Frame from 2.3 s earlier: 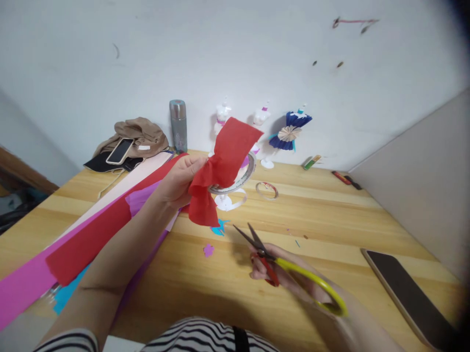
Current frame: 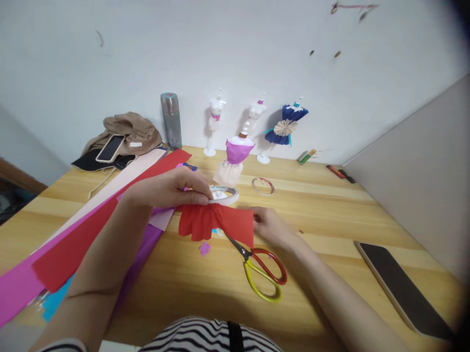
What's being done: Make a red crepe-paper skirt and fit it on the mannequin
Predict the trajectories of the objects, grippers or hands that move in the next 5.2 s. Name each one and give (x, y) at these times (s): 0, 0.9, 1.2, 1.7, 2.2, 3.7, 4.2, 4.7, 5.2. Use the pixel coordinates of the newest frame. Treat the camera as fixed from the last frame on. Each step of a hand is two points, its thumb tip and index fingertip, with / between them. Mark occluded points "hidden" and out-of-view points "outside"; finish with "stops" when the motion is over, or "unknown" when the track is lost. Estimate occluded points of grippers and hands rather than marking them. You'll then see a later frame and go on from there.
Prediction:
red crepe-paper skirt: (217, 221) (221, 217) (226, 210) (225, 210) (227, 212) (225, 214) (224, 213) (221, 213) (218, 221)
roll of white tape: (222, 195) (223, 192) (225, 185) (226, 184) (229, 187) (227, 190) (226, 189) (223, 187) (221, 194)
left hand: (212, 203)/(211, 210) (217, 200)/(213, 207) (225, 195)/(207, 206) (230, 195)/(210, 205) (233, 197)/(213, 208) (220, 197)/(216, 207) (223, 198)/(209, 211) (225, 199)/(204, 213) (220, 206)/(199, 219)
right hand: (243, 221)/(243, 223) (256, 213)/(256, 216) (242, 208)/(245, 201) (235, 204)/(235, 210) (235, 200)/(242, 208) (253, 200)/(238, 213) (240, 171)/(244, 156) (222, 156)/(226, 152) (222, 154)/(226, 149)

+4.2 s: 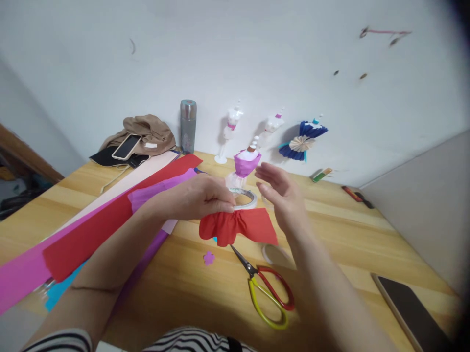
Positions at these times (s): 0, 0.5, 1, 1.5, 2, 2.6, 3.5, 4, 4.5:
red crepe-paper skirt: (238, 225) (234, 224) (231, 231) (236, 225) (259, 226) (261, 236) (255, 235) stops
roll of white tape: (242, 199) (238, 198) (236, 204) (239, 206) (258, 205) (258, 214) (254, 213) stops
left hand: (238, 208)/(222, 220) (239, 210)/(216, 222) (234, 216)/(211, 227) (236, 208)/(223, 216) (250, 208)/(225, 213) (256, 219)/(241, 230) (256, 219)/(237, 226) stops
right hand: (256, 182)/(261, 168) (238, 165)/(241, 161) (238, 163)/(241, 158) (242, 174)/(238, 160) (284, 236)/(267, 240) (273, 244)/(265, 251) (254, 245)/(258, 268) (245, 245)/(250, 260) (239, 251)/(247, 263)

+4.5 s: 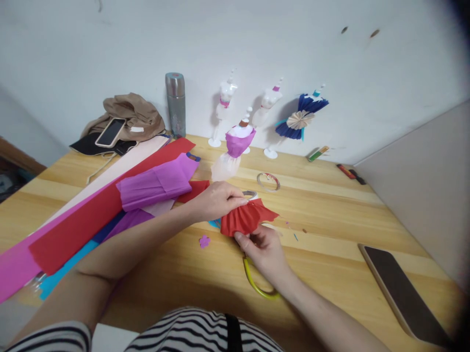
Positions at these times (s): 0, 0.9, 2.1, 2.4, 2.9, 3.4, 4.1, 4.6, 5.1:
red crepe-paper skirt: (246, 217) (256, 224) (260, 225) (259, 224) (260, 222) (260, 224) (258, 225) stops
roll of white tape: (248, 196) (254, 200) (253, 200) (253, 199) (253, 197) (254, 197) stops
left hand: (250, 201)/(231, 209) (253, 208)/(235, 219) (256, 208)/(238, 221) (256, 208)/(239, 220) (256, 206)/(238, 219) (257, 208)/(239, 221) stops
right hand: (233, 233)/(242, 244) (289, 203)/(271, 215) (263, 212)/(265, 222) (263, 214)/(263, 219) (269, 213)/(269, 218) (274, 209)/(271, 212) (266, 214)/(270, 219) (261, 213)/(270, 218) (265, 211)/(271, 218)

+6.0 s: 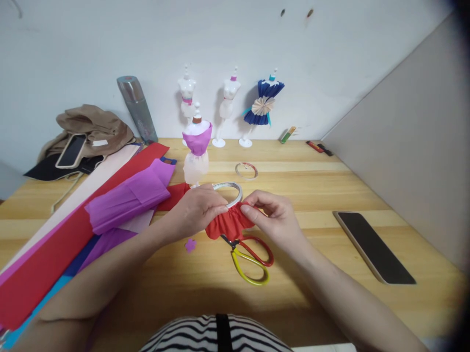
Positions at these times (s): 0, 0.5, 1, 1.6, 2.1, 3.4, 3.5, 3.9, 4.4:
red crepe-paper skirt: (229, 221) (230, 222) (231, 227) (232, 224) (232, 226) (240, 221) (239, 221) (236, 224) (236, 217)
roll of white tape: (227, 196) (227, 194) (226, 197) (229, 197) (228, 199) (241, 196) (242, 196) (242, 198) (242, 192)
left hand: (228, 205)/(211, 219) (229, 205)/(213, 220) (232, 209)/(215, 224) (230, 207)/(211, 221) (230, 208)/(210, 221) (223, 194)/(226, 194) (226, 197)/(223, 197) (234, 206)/(222, 208) (223, 199)/(215, 205)
right hand: (239, 206)/(245, 214) (235, 206)/(243, 212) (235, 207)/(240, 214) (240, 205)/(246, 210) (237, 206)/(247, 212) (263, 201)/(256, 205) (265, 200)/(257, 205) (264, 203)/(255, 207) (262, 197)/(255, 202)

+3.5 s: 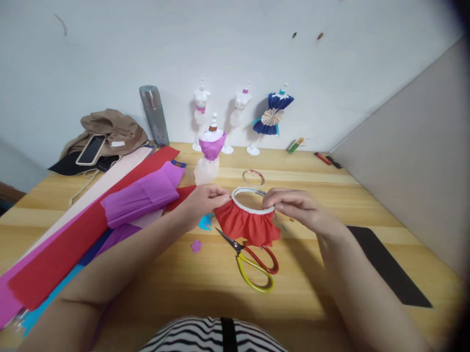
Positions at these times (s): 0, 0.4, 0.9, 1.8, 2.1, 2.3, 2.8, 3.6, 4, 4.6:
red crepe-paper skirt: (248, 224) (245, 226) (245, 220) (248, 217) (245, 215) (246, 210) (249, 205) (245, 214) (231, 183) (221, 169)
roll of white tape: (251, 200) (251, 202) (252, 196) (255, 188) (253, 186) (251, 186) (262, 180) (254, 192) (250, 154) (241, 140)
left hand: (236, 200)/(233, 201) (244, 209)/(231, 211) (233, 202)/(225, 207) (231, 208)/(235, 200) (227, 207)/(236, 204) (223, 200)/(235, 201) (227, 205)/(236, 208) (222, 199)/(234, 198) (215, 182)/(221, 173) (201, 168)/(207, 164)
right hand: (274, 206)/(266, 210) (273, 208)/(264, 212) (271, 202)/(263, 207) (274, 198)/(265, 204) (270, 197)/(261, 201) (268, 193)/(261, 200) (272, 190)/(260, 194) (272, 198)/(261, 201) (258, 164)/(247, 167) (240, 149)/(234, 154)

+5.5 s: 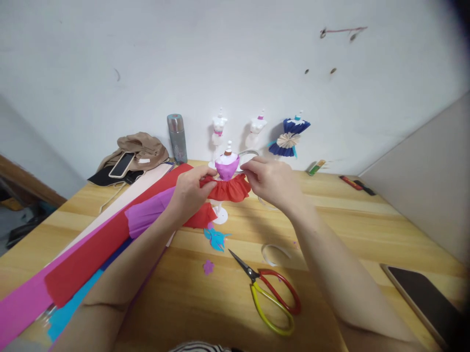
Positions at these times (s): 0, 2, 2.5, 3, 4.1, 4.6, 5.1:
left hand: (212, 182)/(217, 177) (212, 177)/(218, 169) (219, 176)/(223, 173) (219, 177)/(223, 172) (226, 180)/(224, 184) (232, 184)/(226, 181) (224, 179)/(223, 179)

